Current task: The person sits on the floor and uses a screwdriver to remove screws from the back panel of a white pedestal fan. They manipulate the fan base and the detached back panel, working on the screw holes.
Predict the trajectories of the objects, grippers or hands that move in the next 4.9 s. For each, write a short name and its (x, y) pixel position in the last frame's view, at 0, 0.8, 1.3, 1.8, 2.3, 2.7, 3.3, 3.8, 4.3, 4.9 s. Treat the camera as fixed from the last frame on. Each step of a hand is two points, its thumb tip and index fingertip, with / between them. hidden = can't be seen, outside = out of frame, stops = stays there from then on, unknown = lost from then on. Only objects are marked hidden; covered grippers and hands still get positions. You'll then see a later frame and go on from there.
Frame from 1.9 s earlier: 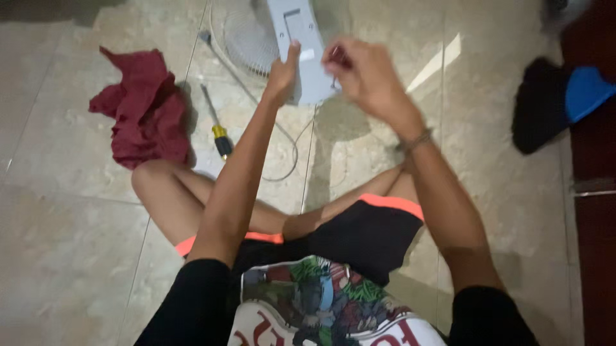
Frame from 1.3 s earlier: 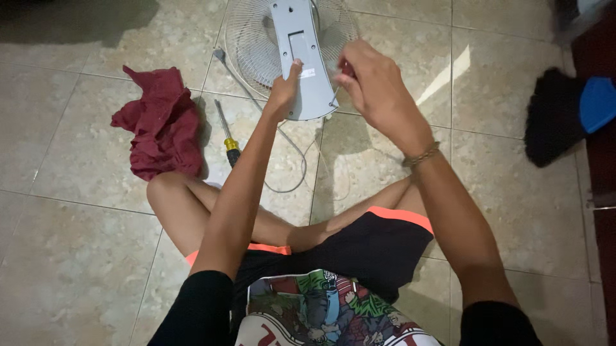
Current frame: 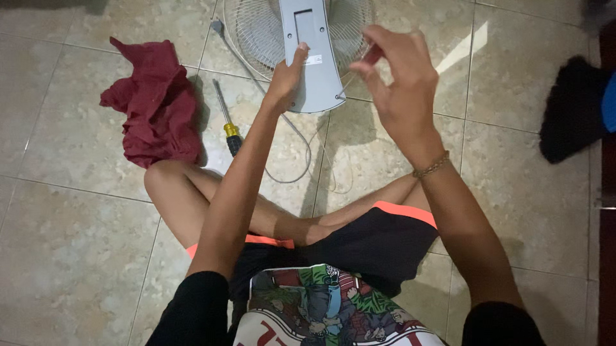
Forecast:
red-handled screwdriver: (365, 60) (355, 73) (351, 70) (364, 71) (366, 71) (365, 74) (368, 74) (363, 77) (371, 80) (376, 72)
left hand: (303, 46)/(309, 59) (306, 46)/(309, 59) (304, 44)/(310, 59) (281, 48)/(311, 55) (284, 50)/(311, 59) (284, 50)/(311, 59) (283, 50)/(311, 59) (291, 47)/(318, 53) stops
right hand: (353, 64)/(368, 34) (351, 74)/(350, 46) (348, 74)/(350, 54) (362, 62)/(366, 49) (365, 62)/(374, 44) (355, 75)/(364, 58) (374, 69)/(379, 46) (372, 74)/(367, 56) (370, 72)/(372, 51) (380, 69)/(384, 50)

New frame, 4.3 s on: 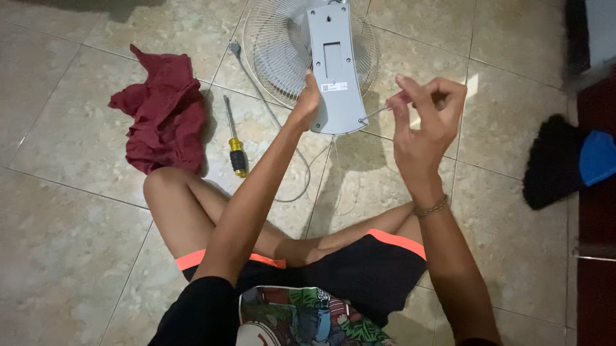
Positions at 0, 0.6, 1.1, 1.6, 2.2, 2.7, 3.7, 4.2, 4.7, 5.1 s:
red-handled screwdriver: (395, 103) (399, 96) (410, 100) (428, 96) (399, 158) (408, 137) (441, 73) (384, 16) (371, 24) (380, 24)
right hand: (394, 96)/(399, 78) (402, 94)/(409, 79) (415, 97)/(432, 80) (436, 94)/(460, 79) (358, 125)/(366, 118) (386, 110)/(388, 115) (440, 75)/(444, 73) outside (364, 25)/(371, 10) (365, 30)/(377, 1)

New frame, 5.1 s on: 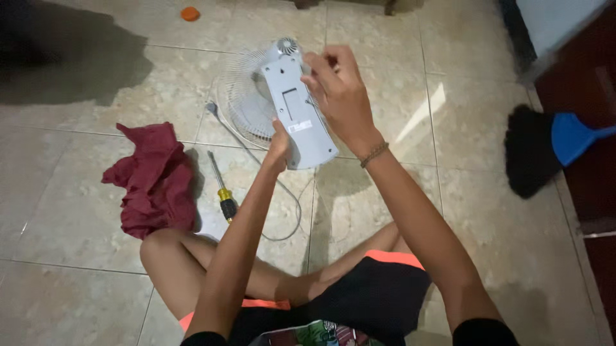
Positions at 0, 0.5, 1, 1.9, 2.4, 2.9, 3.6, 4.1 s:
red-handled screwdriver: (315, 73) (319, 77) (317, 75) (320, 75) (316, 68) (307, 64) (317, 68) (316, 60)
right hand: (304, 79)/(307, 57) (310, 74)/(308, 53) (310, 67)/(309, 43) (313, 71)/(324, 51) (319, 59)/(308, 46) (303, 30)/(311, 47) (325, 25)/(318, 46) (292, 46)/(298, 57)

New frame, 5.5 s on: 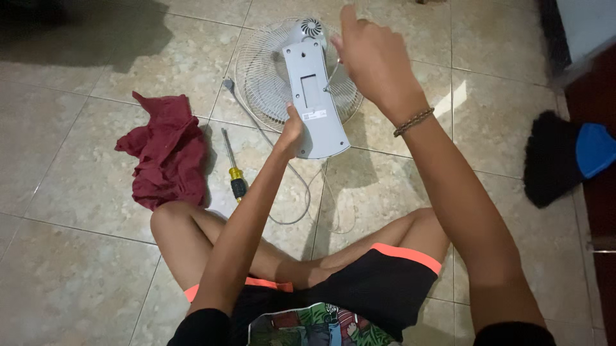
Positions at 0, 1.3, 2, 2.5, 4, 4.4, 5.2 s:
red-handled screwdriver: (342, 58) (349, 59) (366, 83) (368, 79) (410, 98) (353, 134) (336, 112)
left hand: (292, 104)/(314, 111) (297, 100)/(318, 106) (296, 103)/(318, 111) (297, 103)/(319, 108) (311, 103)/(308, 92) (318, 102)/(315, 101) (316, 102)/(309, 102)
right hand: (334, 47)/(350, 25) (340, 55)/(346, 21) (371, 88)/(388, 64) (379, 79)/(389, 52) (411, 94)/(428, 71) (336, 115)/(344, 107) (327, 112)/(333, 105)

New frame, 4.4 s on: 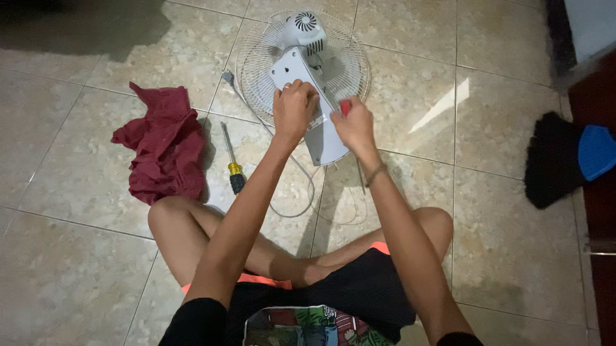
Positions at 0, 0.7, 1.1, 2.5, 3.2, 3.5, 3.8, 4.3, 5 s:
red-handled screwdriver: (351, 130) (335, 108) (350, 79) (353, 45) (359, 43) (353, 44) (352, 48) (355, 45) (358, 44)
left hand: (316, 98)/(313, 97) (314, 97)/(307, 97) (302, 106)/(271, 91) (312, 128)/(303, 92) (318, 126)/(308, 91) (321, 125)/(294, 77) (320, 125)/(284, 73) stops
right hand: (334, 111)/(342, 103) (326, 108)/(331, 101) (342, 65)/(342, 68) (351, 32)/(362, 12) (358, 27)/(369, 7) (352, 33)/(362, 6) (349, 37)/(359, 9) (351, 33)/(363, 5) (357, 31)/(368, 6)

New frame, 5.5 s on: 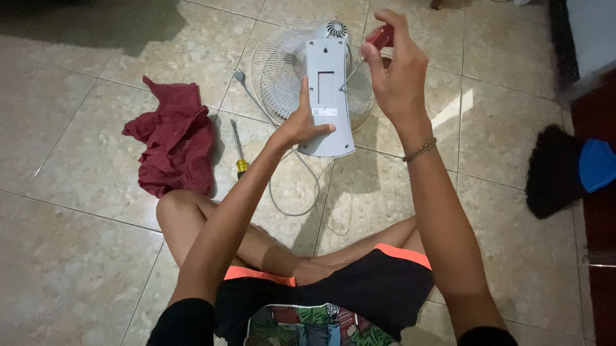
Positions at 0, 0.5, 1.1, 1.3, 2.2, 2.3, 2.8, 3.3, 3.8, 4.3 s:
red-handled screwdriver: (370, 50) (362, 40) (363, 42) (369, 44) (375, 41) (371, 44) (425, 35) (423, 175) (393, 204) (385, 211)
right hand: (365, 41)/(376, 11) (360, 35)/(365, 14) (366, 25)/(371, 9) (368, 26)/(373, 10) (378, 33)/(380, 5) (374, 31)/(379, 7) (443, 17)/outside (398, 157)/(399, 162) (362, 210)/(364, 209) (353, 215)/(354, 214)

